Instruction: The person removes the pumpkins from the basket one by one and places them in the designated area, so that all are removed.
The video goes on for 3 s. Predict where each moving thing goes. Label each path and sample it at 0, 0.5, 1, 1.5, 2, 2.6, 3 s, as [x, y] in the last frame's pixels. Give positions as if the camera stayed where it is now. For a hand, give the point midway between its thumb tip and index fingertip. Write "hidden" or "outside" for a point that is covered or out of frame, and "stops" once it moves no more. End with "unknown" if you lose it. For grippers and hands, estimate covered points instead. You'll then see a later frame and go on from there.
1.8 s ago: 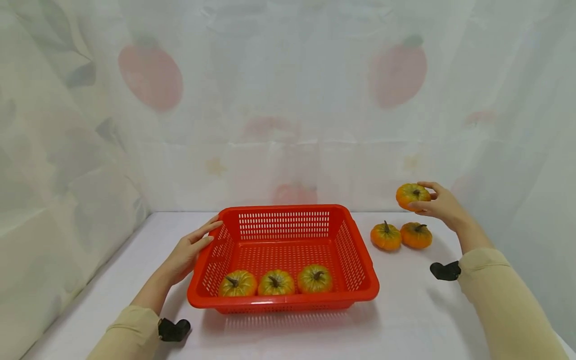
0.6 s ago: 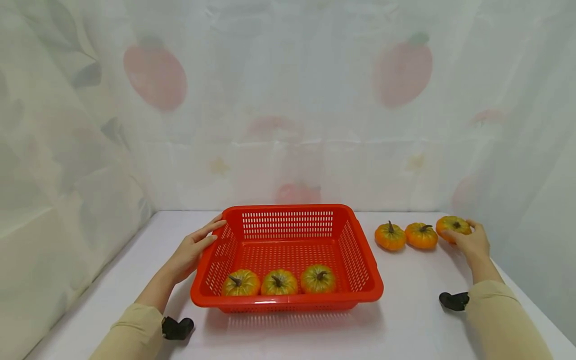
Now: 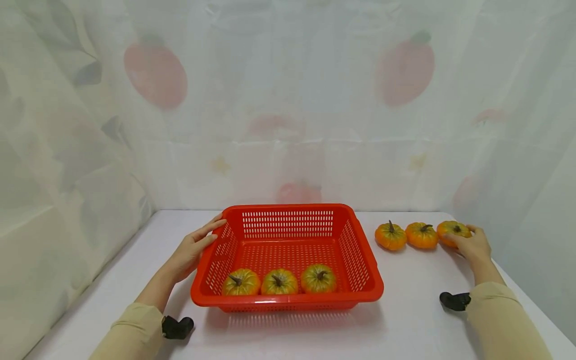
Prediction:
right hand: [458, 230] [457, 232] [458, 232] [458, 232] [464, 227] [462, 189] [438, 155]

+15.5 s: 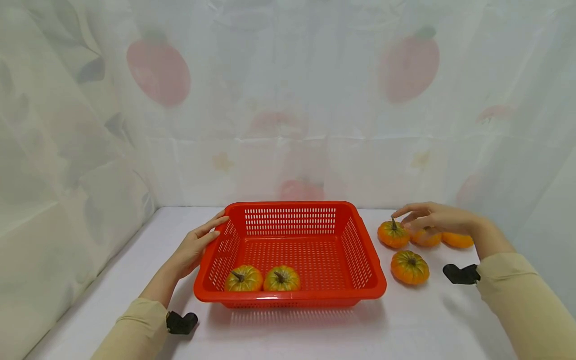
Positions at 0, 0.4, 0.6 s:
right hand: [395, 224] [369, 215] unknown

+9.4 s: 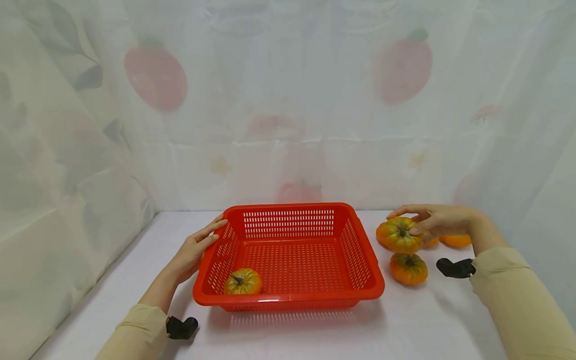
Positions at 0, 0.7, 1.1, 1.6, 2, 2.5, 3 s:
small orange pumpkin: [401, 235] [430, 241] [440, 247] [443, 258] [444, 263] stops
right hand: [396, 227] [421, 232] [435, 237] [436, 247] [438, 254] stops

